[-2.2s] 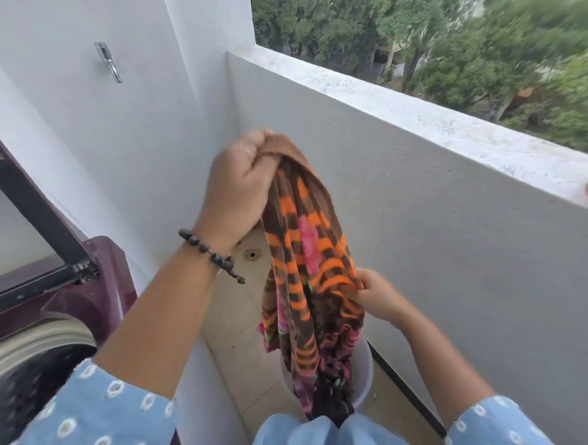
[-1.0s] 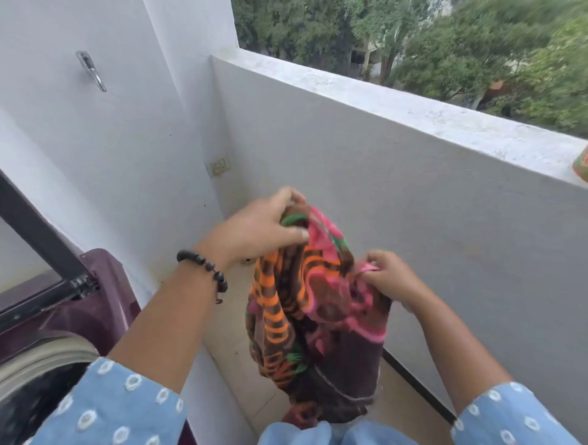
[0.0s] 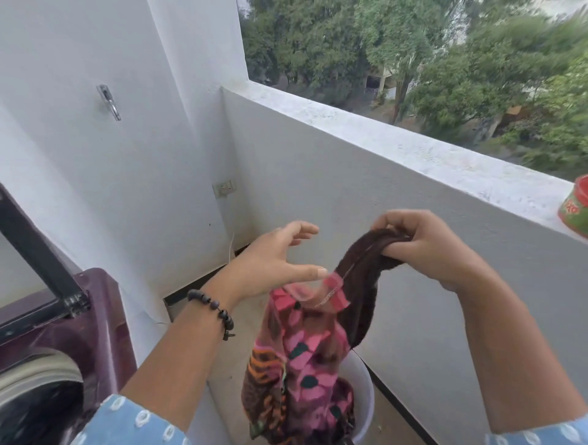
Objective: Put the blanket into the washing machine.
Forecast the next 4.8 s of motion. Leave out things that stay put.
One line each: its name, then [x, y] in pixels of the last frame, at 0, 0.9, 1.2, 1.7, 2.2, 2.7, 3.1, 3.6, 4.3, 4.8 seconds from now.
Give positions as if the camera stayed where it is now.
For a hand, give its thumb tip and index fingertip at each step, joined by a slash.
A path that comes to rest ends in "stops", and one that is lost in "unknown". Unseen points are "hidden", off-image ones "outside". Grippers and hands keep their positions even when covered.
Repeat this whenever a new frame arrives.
brown, pink and orange patterned blanket: [308, 349] [352, 314] [354, 312] [339, 301] [338, 314] [349, 293] [297, 292] [351, 293] [290, 297] [334, 301]
left hand: [327, 274]/[323, 234] [287, 189]/[310, 186] [347, 260]/[316, 242] [233, 133]/[263, 147] [269, 169]/[242, 175] [313, 217]/[312, 195] [166, 139]/[182, 131] [332, 229]/[298, 198] [197, 166]/[208, 166] [275, 229]/[280, 218]
right hand: [383, 249]/[368, 243] [351, 274]/[343, 269] [355, 223]/[350, 223] [332, 282]/[321, 275] [335, 258]/[326, 268] [316, 206]/[326, 202] [331, 301]/[330, 300] [313, 216]/[302, 222] [354, 332]/[350, 320] [322, 238]/[316, 247]

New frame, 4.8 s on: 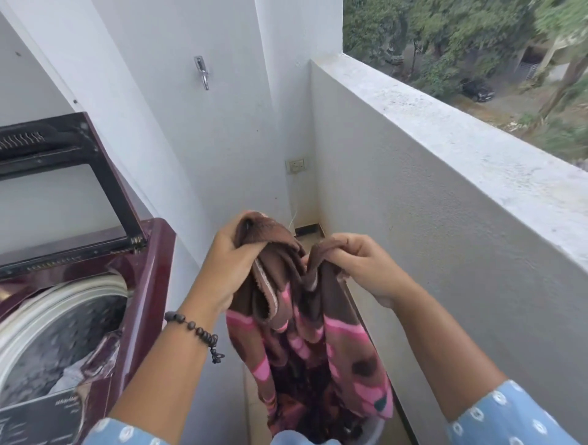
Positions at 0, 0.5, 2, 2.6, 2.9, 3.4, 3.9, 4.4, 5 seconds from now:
brown, pink and orange patterned blanket: [308, 330] [321, 330] [311, 311] [283, 291] [295, 318] [208, 302] [210, 280] [153, 263] [205, 262]
left hand: [269, 233]/[274, 223] [277, 239]/[291, 227] [302, 217]/[301, 194] [228, 214]/[224, 198] [235, 301]/[204, 208] [210, 250]/[200, 211] [152, 228]/[142, 197] [113, 188]/[114, 193] [165, 242]/[158, 198]
right hand: [324, 254]/[312, 264] [313, 234]/[304, 224] [302, 259]/[300, 198] [278, 269]/[281, 257] [299, 262]/[300, 262] [217, 302]/[211, 235] [260, 234]/[250, 227] [144, 312]/[220, 225] [228, 249]/[231, 206]

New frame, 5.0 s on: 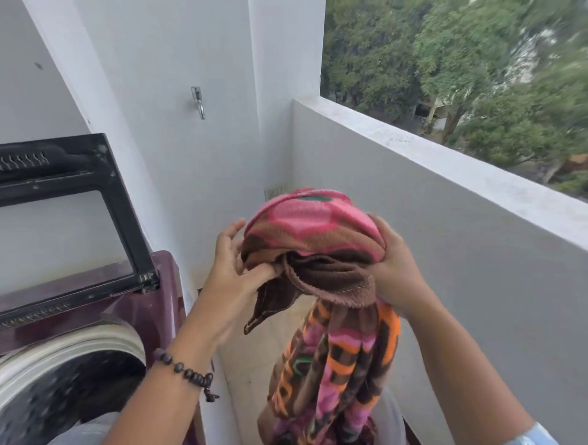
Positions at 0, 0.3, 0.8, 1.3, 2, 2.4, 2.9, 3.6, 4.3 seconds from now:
brown, pink and orange patterned blanket: [322, 280] [330, 282] [345, 260] [348, 228] [419, 289] [405, 259] [381, 239] [388, 293] [352, 217]
left hand: [289, 262]/[255, 220] [316, 300]/[274, 175] [323, 229]/[316, 184] [332, 206]/[306, 190] [422, 287]/[402, 165] [374, 228]/[365, 183] [366, 230]/[314, 212] [373, 277]/[366, 194] [328, 196]/[309, 168]
right hand: [335, 266]/[341, 223] [346, 249]/[325, 217] [378, 267]/[360, 175] [371, 266]/[352, 231] [397, 251]/[373, 224] [426, 253]/[403, 171] [411, 236]/[393, 195] [375, 271]/[358, 223] [391, 251]/[364, 207]

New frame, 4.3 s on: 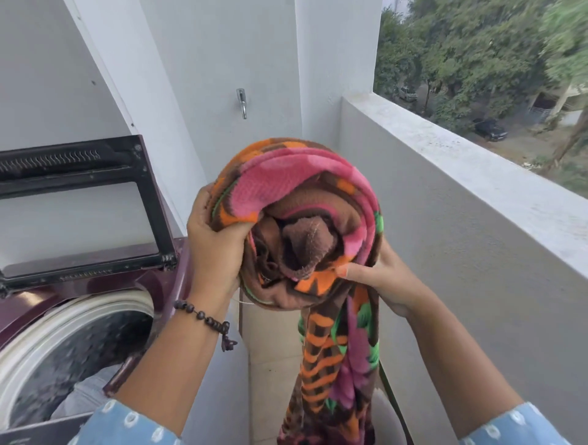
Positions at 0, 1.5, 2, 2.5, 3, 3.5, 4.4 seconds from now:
brown, pink and orange patterned blanket: [299, 234] [293, 242] [313, 281] [292, 243] [301, 249] [295, 289] [280, 238]
left hand: [269, 209]/[244, 180] [255, 234]/[230, 211] [314, 288]/[296, 183] [248, 208]/[219, 185] [270, 248]/[229, 205] [283, 264]/[278, 206] [239, 246]/[205, 206]
right hand: [331, 277]/[337, 223] [336, 252]/[354, 203] [316, 245]/[307, 208] [326, 269]/[353, 180] [343, 235]/[358, 202] [303, 247]/[300, 212] [331, 248]/[346, 201]

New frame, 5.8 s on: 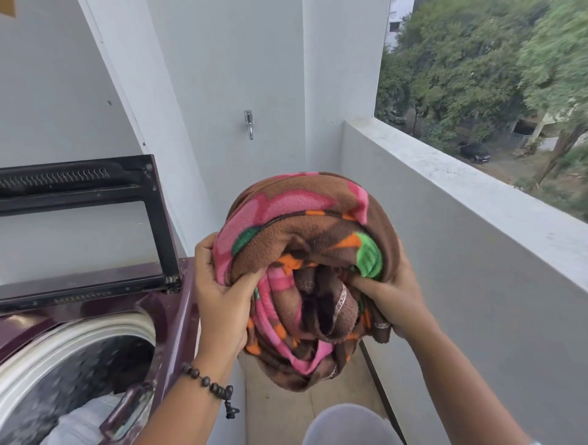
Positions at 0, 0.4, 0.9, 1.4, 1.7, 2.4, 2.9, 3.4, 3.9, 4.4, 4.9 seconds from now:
brown, pink and orange patterned blanket: [305, 275] [301, 282] [290, 308] [292, 316] [252, 320] [57, 349] outside [80, 375] [100, 418] [104, 391] [112, 391]
left hand: [270, 261]/[235, 237] [264, 268]/[235, 241] [248, 291]/[229, 263] [247, 301]/[223, 271] [200, 317]/[170, 284] outside outside [29, 380]/[25, 361] [61, 400]/[50, 390] [68, 375]/[57, 382] [75, 376]/[65, 379]
right hand: [344, 281]/[365, 228] [342, 272]/[365, 233] [329, 307]/[362, 267] [329, 316]/[360, 267] [294, 314]/[315, 263] [117, 321]/[152, 261] [31, 327]/[63, 277] [93, 358]/[115, 318] [110, 385]/[142, 355] [108, 351]/[127, 339] [100, 386]/[121, 362]

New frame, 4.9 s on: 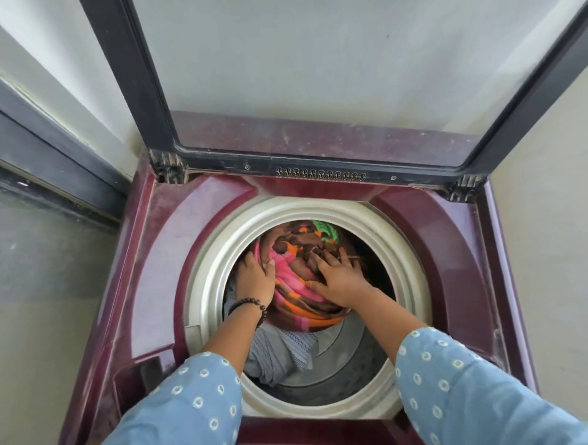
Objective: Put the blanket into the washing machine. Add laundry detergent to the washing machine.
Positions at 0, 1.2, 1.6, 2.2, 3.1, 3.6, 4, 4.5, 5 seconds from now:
brown, pink and orange patterned blanket: [300, 275] [331, 309] [331, 309] [331, 309] hidden hidden hidden hidden hidden
left hand: [272, 260]/[252, 255] [340, 283]/[313, 234] [470, 326]/[448, 263] outside outside unknown
right hand: [308, 280]/[313, 250] [364, 304]/[381, 249] [505, 354]/[537, 291] outside unknown

